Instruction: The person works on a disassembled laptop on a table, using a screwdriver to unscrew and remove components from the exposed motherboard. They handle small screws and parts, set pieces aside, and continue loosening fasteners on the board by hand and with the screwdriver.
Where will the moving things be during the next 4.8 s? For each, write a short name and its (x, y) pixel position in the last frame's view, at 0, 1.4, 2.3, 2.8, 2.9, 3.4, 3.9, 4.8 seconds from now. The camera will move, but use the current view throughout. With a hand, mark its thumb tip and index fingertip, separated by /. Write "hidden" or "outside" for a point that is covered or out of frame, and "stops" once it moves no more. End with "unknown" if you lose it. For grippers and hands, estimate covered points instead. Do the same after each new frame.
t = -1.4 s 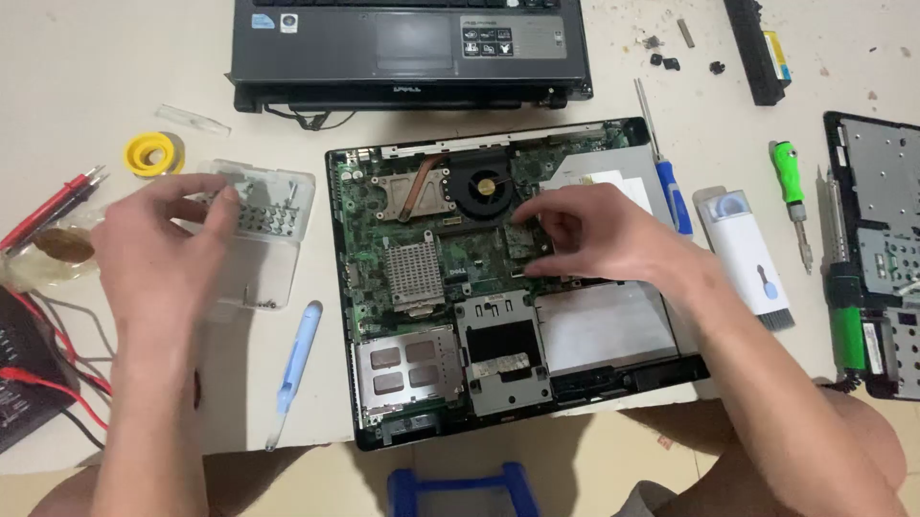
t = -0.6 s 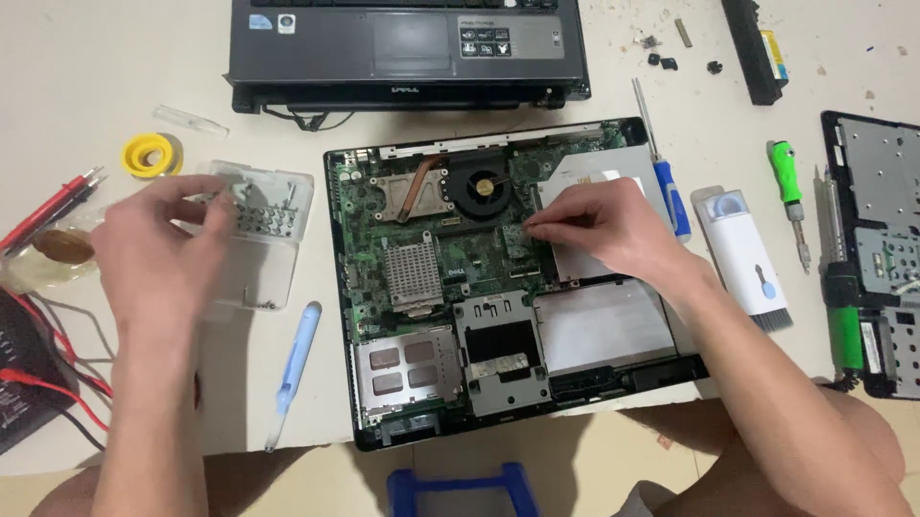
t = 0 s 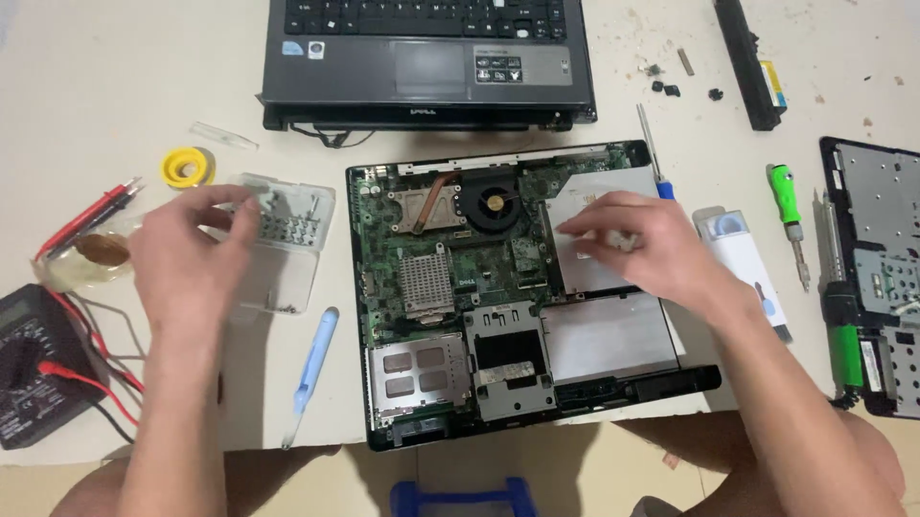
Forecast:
white cleaning brush: (742, 270) (756, 281) (591, 230) (724, 163) (736, 168) (763, 190) (614, 218) (620, 248)
left hand: (250, 203)/(252, 201) (295, 221)/(288, 193) (404, 279)/(409, 276) (478, 278)/(480, 281) (476, 275)/(500, 272) (513, 247)/(535, 238) (557, 174)/(529, 178) (547, 186)/(533, 196)
right hand: (577, 246)/(562, 233) (723, 283)/(764, 273) (571, 268)/(578, 215) (722, 183)/(726, 137) (726, 176)/(743, 134) (749, 188)/(751, 176) (587, 251)/(602, 206) (583, 268)/(630, 260)

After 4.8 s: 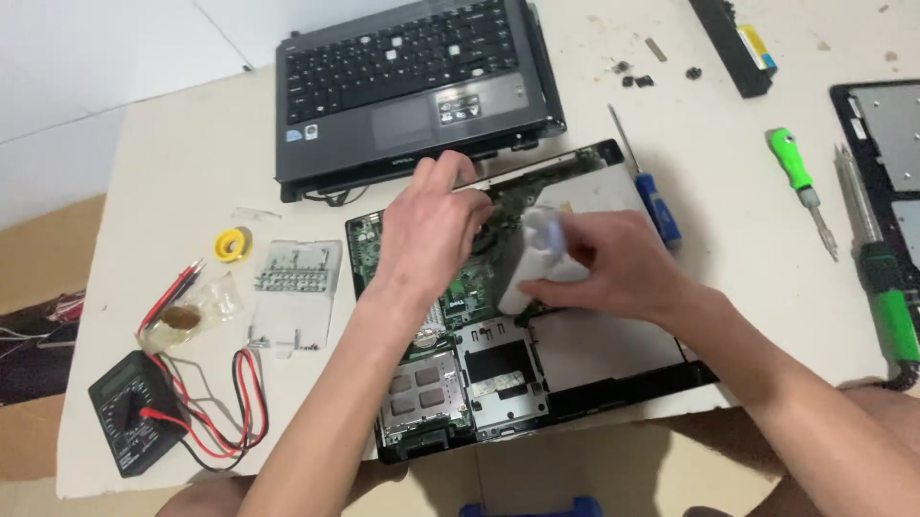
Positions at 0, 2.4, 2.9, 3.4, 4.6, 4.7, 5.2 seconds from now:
white cleaning brush: (532, 258) hidden (578, 203) (518, 263) (717, 248) stops
left hand: (488, 210)/(480, 221) (490, 287)/(494, 289) (347, 297)/(348, 299) (328, 285)/(325, 286) (331, 269)/(328, 267) (326, 269)/(323, 266) (319, 272)/(318, 267)

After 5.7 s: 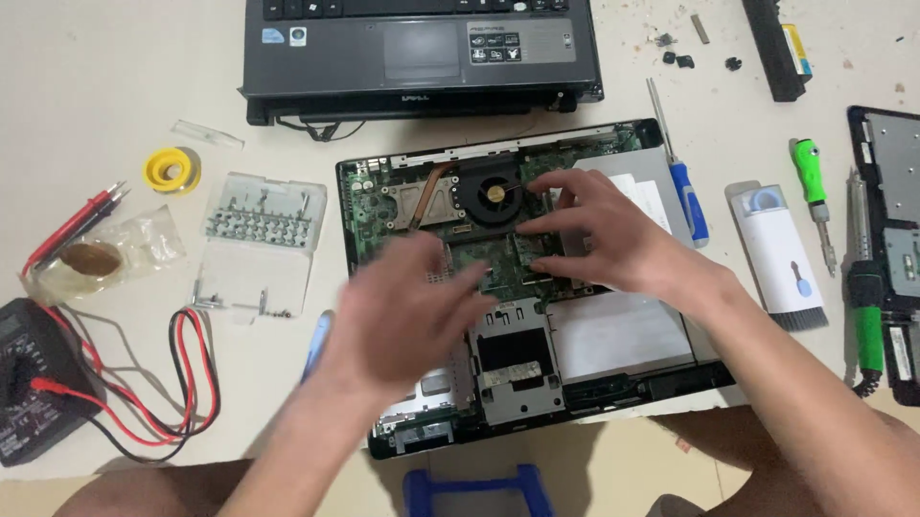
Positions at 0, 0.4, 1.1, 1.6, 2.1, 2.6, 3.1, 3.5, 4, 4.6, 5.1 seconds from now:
left hand: (483, 290)/(477, 270) (564, 313)/(508, 294) (564, 294)/(512, 273) (527, 255)/(513, 264) (536, 262)/(529, 242) (537, 261)/(528, 240) (533, 257)/(521, 246) (534, 256)/(521, 246) (533, 257)/(521, 246) (540, 286)/(522, 260) (551, 293)/(521, 261)
right hand: (538, 269)/(521, 236) (543, 266)/(525, 235) (581, 257)/(565, 249) (566, 257)/(551, 248) (560, 255)/(546, 248) (569, 246)/(548, 242) (554, 254)/(549, 253) (571, 259)/(550, 257) (554, 297)/(555, 265) (529, 329)/(546, 253) (559, 315)/(551, 260)

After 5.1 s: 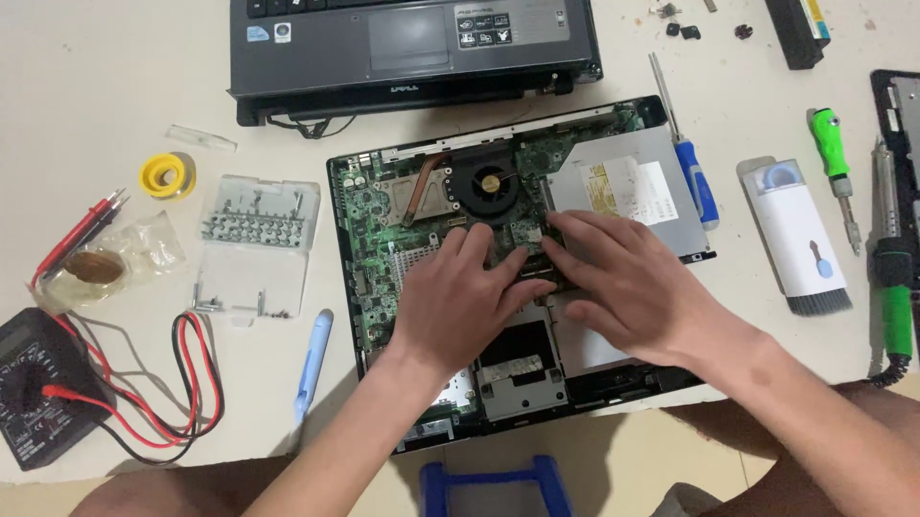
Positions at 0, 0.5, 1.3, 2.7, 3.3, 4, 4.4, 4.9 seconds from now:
blue-handled screwdriver: (686, 151) (686, 151) (686, 151) (726, 168) (699, 179) (709, 180) (751, 202) (764, 231)
right hand: (557, 307)/(549, 250) (785, 173)/(781, 172) (757, 180)/(760, 152) (815, 110)/(805, 116) (783, 115)/(774, 123) (799, 114)/(787, 122) (787, 148)/(844, 139) (673, 231)/(677, 231)

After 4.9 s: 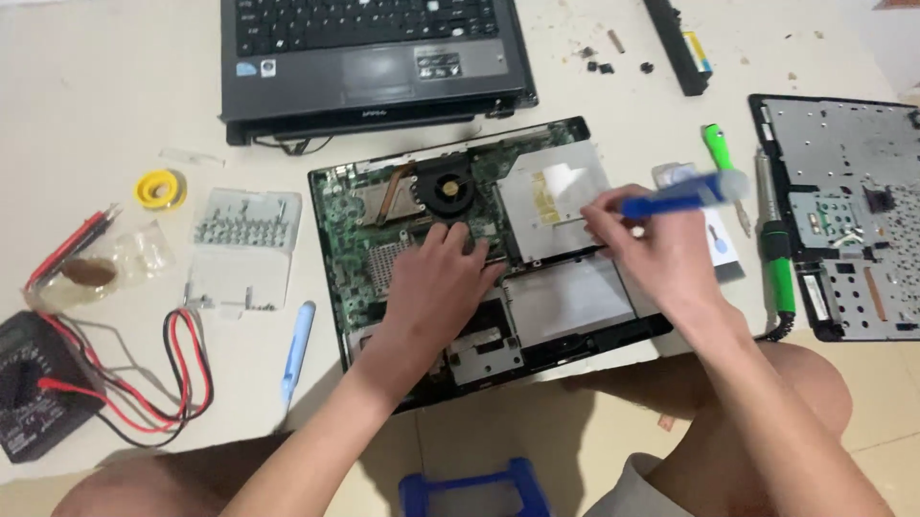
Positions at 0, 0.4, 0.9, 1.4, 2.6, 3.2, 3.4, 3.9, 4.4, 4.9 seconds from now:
blue-handled screwdriver: (654, 204) (632, 179) (635, 172) (656, 212) (620, 203) (622, 205) (621, 205) (618, 215) (615, 219) (604, 222)
left hand: (498, 264)/(479, 245) (506, 264)/(484, 240) (503, 259)/(485, 236) (497, 252)/(485, 237) (491, 246)/(490, 230) (488, 245)/(489, 231) (489, 244)/(489, 230) (488, 246)/(489, 231) (491, 252)/(488, 242) (504, 267)/(507, 243)
right hand: (590, 209)/(595, 210) (590, 187)/(570, 204) (627, 168)/(625, 187) (564, 205)/(559, 195) (532, 215)/(535, 223) (534, 217)/(534, 225) (532, 220)/(534, 227) stops

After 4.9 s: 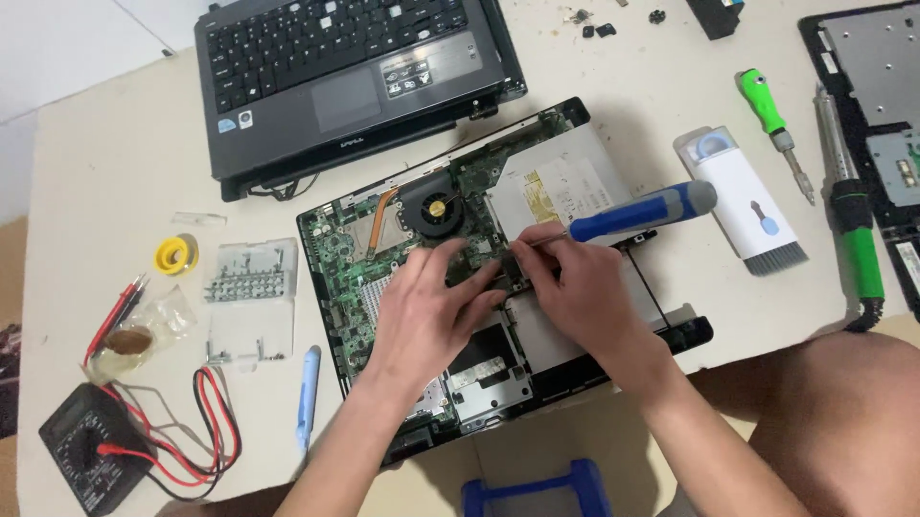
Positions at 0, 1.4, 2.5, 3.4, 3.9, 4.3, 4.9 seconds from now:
blue-handled screwdriver: (607, 224) (573, 211) (481, 186) (539, 231) (501, 292) (499, 236) (509, 224)
left hand: (494, 293)/(495, 266) (492, 293)/(492, 269) (498, 212)/(513, 187) unknown
right hand: (521, 243)/(527, 246) (505, 239)/(510, 246) (508, 222)/(432, 127) (506, 184)/(513, 170) (504, 283)/(466, 212) (447, 186)/(525, 172) (464, 188)/(564, 179)

